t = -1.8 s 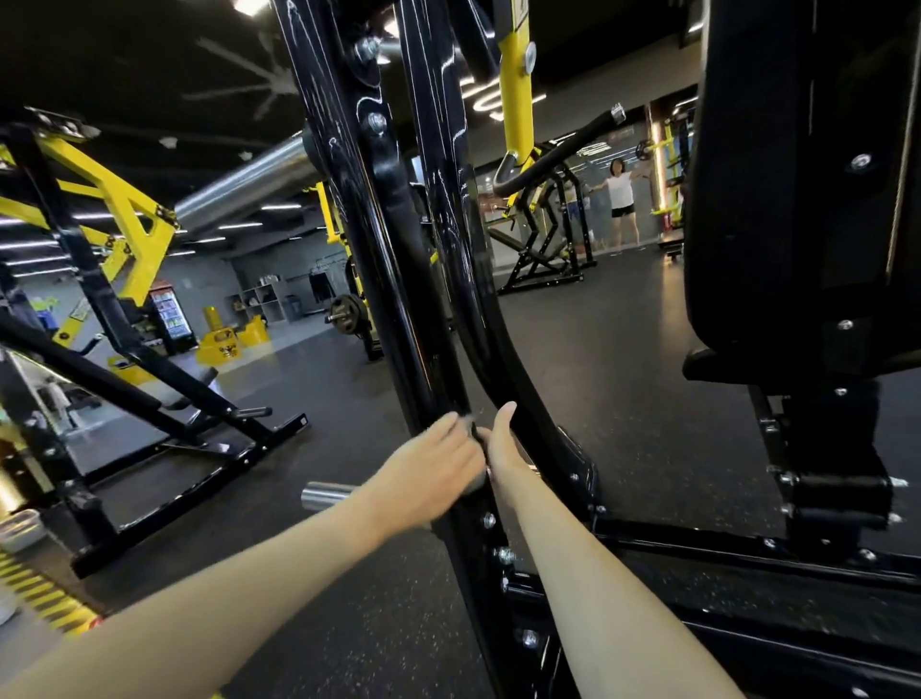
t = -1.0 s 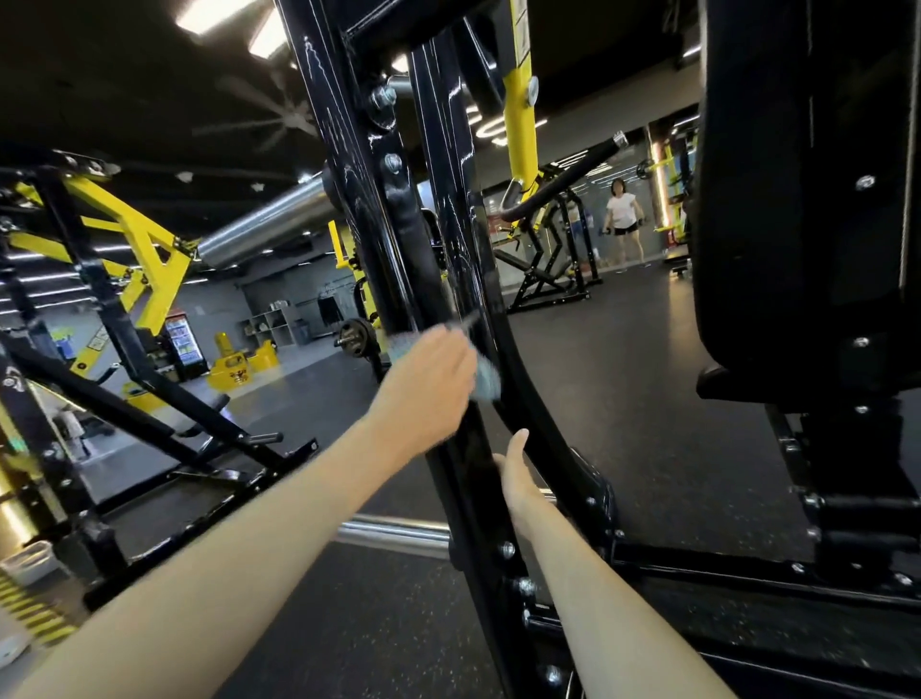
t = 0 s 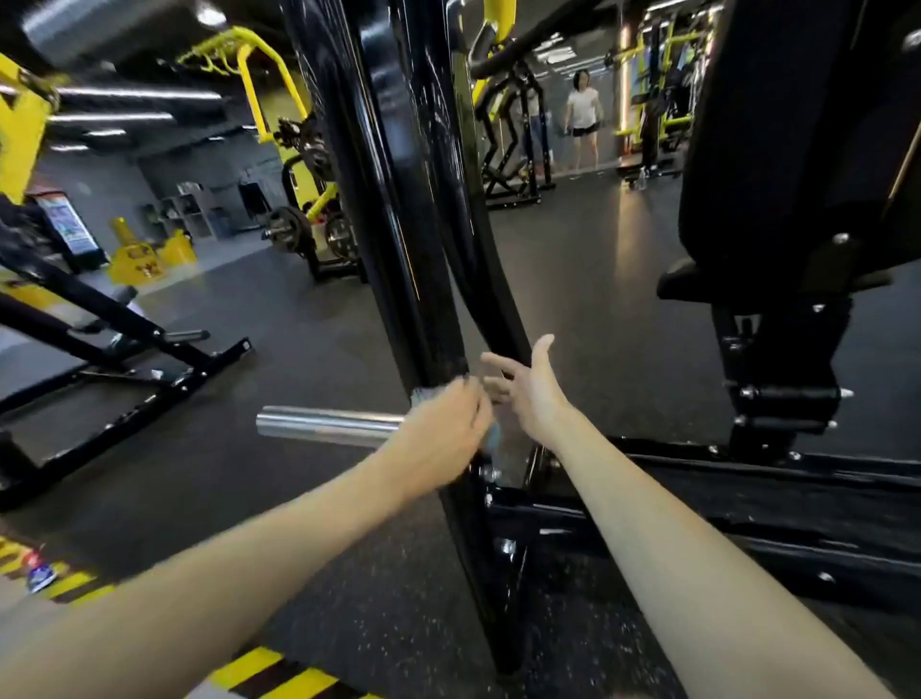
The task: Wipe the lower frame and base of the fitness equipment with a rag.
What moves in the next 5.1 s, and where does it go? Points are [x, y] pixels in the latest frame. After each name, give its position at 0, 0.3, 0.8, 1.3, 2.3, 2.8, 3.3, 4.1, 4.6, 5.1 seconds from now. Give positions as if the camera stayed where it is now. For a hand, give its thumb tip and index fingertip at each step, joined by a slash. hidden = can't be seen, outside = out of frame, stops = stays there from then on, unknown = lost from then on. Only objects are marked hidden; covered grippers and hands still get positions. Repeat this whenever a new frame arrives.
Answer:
blue-green mesh rag: [458, 412] [453, 360] [447, 486] [452, 483] [416, 495] [457, 487] [450, 428] [395, 256] [429, 353] [453, 420]
left hand: [458, 430]/[464, 392] [488, 389]/[484, 363] [470, 512]/[483, 473] [491, 515]/[501, 471] [397, 522]/[423, 488] [458, 520]/[487, 485] [443, 460]/[473, 413] [409, 273]/[319, 217] unknown
right hand: [548, 338]/[478, 363] [553, 391]/[492, 425] [490, 520]/[484, 471] [498, 521]/[495, 484] [501, 508]/[489, 491] [506, 511]/[490, 496] [499, 386]/[474, 401] [487, 341]/[480, 386] [505, 320]/[452, 355] [521, 324]/[452, 352]

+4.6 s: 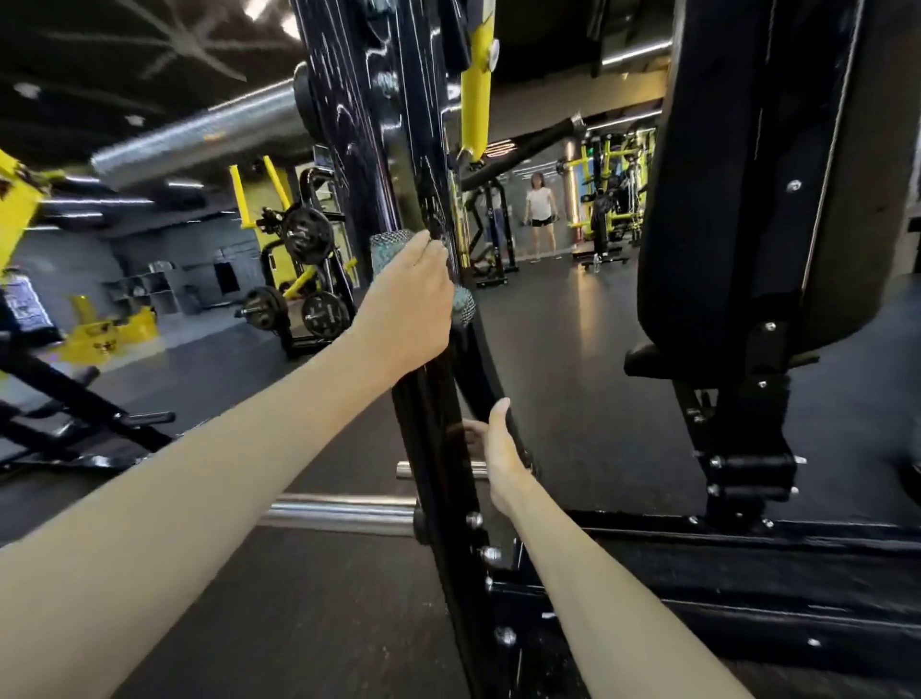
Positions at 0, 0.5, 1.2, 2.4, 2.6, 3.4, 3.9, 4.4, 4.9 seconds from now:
blue-green mesh rag: [436, 433] [453, 497] [460, 557] [455, 509] [461, 569] [483, 612] [478, 698] [510, 686] outside
right hand: [501, 400]/[452, 434] [514, 404]/[451, 430] [517, 543]/[503, 574] [511, 626]/[503, 653] [505, 628]/[495, 652] outside outside outside outside

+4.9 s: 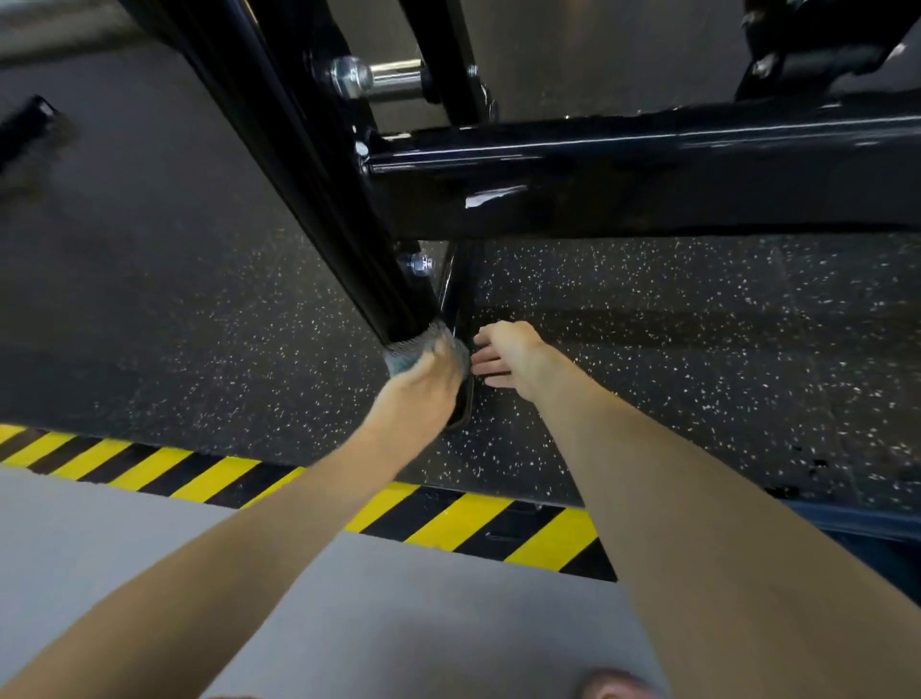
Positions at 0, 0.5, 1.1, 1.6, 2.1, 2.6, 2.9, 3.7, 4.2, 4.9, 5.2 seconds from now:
blue-green mesh rag: [424, 350] [440, 370] [442, 322] [452, 356] [459, 328] [475, 390] [457, 388] [405, 376] [421, 413] [305, 322] [66, 375]
left hand: [437, 386]/[457, 342] [447, 395]/[463, 356] [430, 350]/[437, 300] [444, 383]/[466, 335] [447, 357]/[456, 301] [458, 427]/[480, 389] [435, 398]/[469, 371] [436, 369]/[460, 398] [380, 389]/[433, 384] [259, 327]/[305, 298] outside/[4, 278]
right hand: [484, 340]/[476, 348] [487, 303]/[465, 335] [501, 281]/[465, 324] [502, 288]/[486, 332] [494, 296]/[480, 336] [499, 308]/[489, 348] [485, 331]/[479, 360] [471, 309]/[454, 348] [467, 313]/[452, 350] [446, 389]/[430, 433] [246, 280]/[227, 374]

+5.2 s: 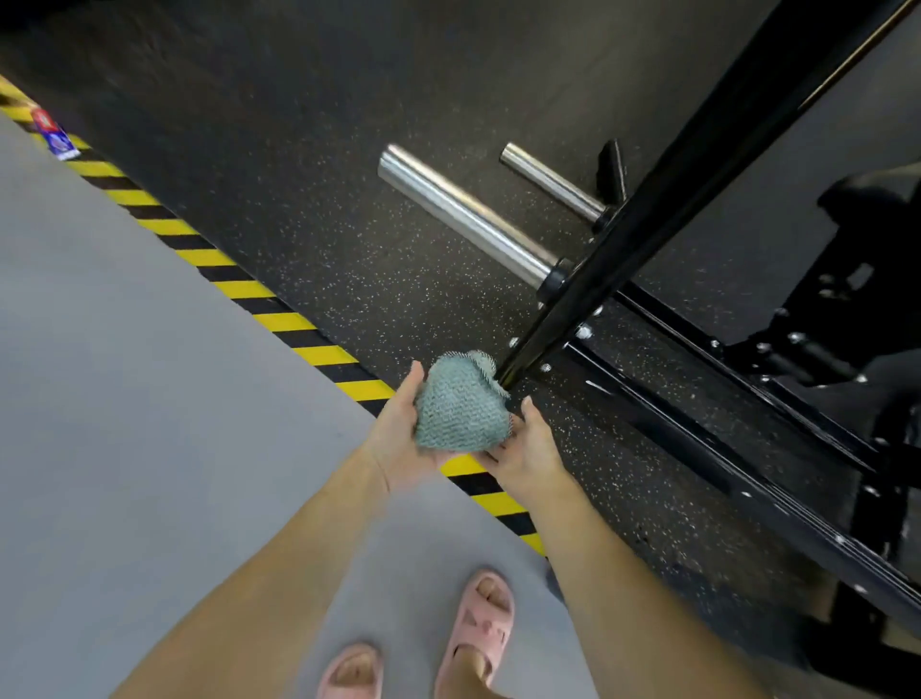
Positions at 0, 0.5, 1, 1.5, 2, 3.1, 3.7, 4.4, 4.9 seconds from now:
blue-green mesh rag: [462, 404] [573, 548] hidden hidden hidden hidden hidden hidden hidden
left hand: [426, 364]/[475, 380] [527, 390]/[619, 507] unknown
right hand: [520, 398]/[483, 409] [695, 531]/[661, 470] unknown

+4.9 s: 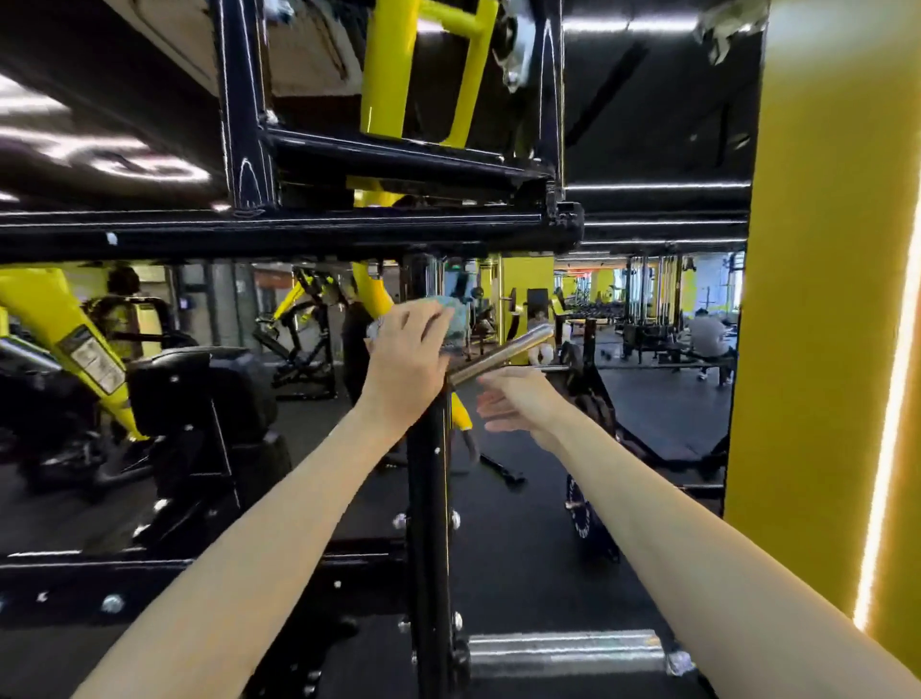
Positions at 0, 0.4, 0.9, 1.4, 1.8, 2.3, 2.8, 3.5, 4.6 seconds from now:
blue-green mesh rag: [439, 317] [443, 325] [442, 391] [450, 339] [432, 366] [449, 484] [455, 483] [450, 503] [447, 636]
left hand: [430, 337]/[440, 311] [428, 332]/[438, 314] [421, 386]/[442, 374] [429, 344]/[438, 342] [421, 372]/[430, 357] [433, 474]/[445, 473] [432, 479]/[435, 481] [445, 511]/[450, 495] [421, 643]/[450, 633]
right hand: [481, 381]/[478, 384] [455, 361]/[441, 365] [462, 366]/[420, 395] [465, 373]/[423, 401] [476, 387]/[426, 417] [468, 422]/[431, 451] [470, 423]/[433, 451] [471, 438]/[433, 466] [466, 495]/[431, 517]

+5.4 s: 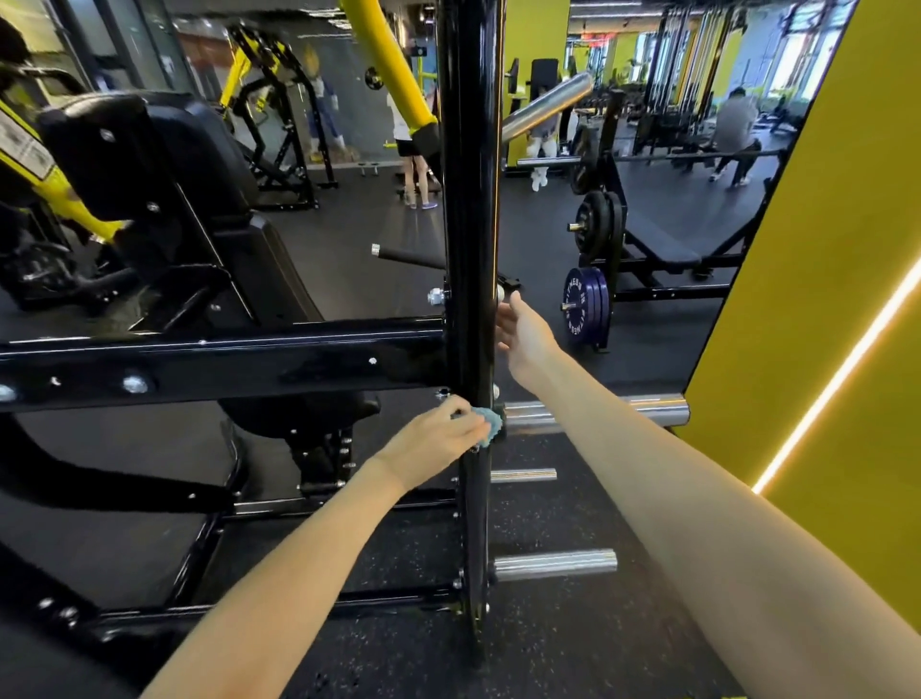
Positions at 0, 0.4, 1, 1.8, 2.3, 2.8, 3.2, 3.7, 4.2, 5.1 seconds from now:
blue-green mesh rag: [484, 425] [481, 428] [453, 258] [438, 193] [440, 48] outside outside outside outside [449, 190]
left hand: [459, 443]/[483, 426] [453, 445]/[480, 432] [439, 248]/[451, 239] [420, 202]/[433, 183] [410, 92]/[431, 39] [398, 10]/outside [403, 12]/outside [418, 19]/outside outside [431, 234]/[429, 161]
right hand: [508, 297]/[488, 310] [508, 294]/[491, 311] [516, 225]/[480, 250] [548, 64]/[510, 85] unknown

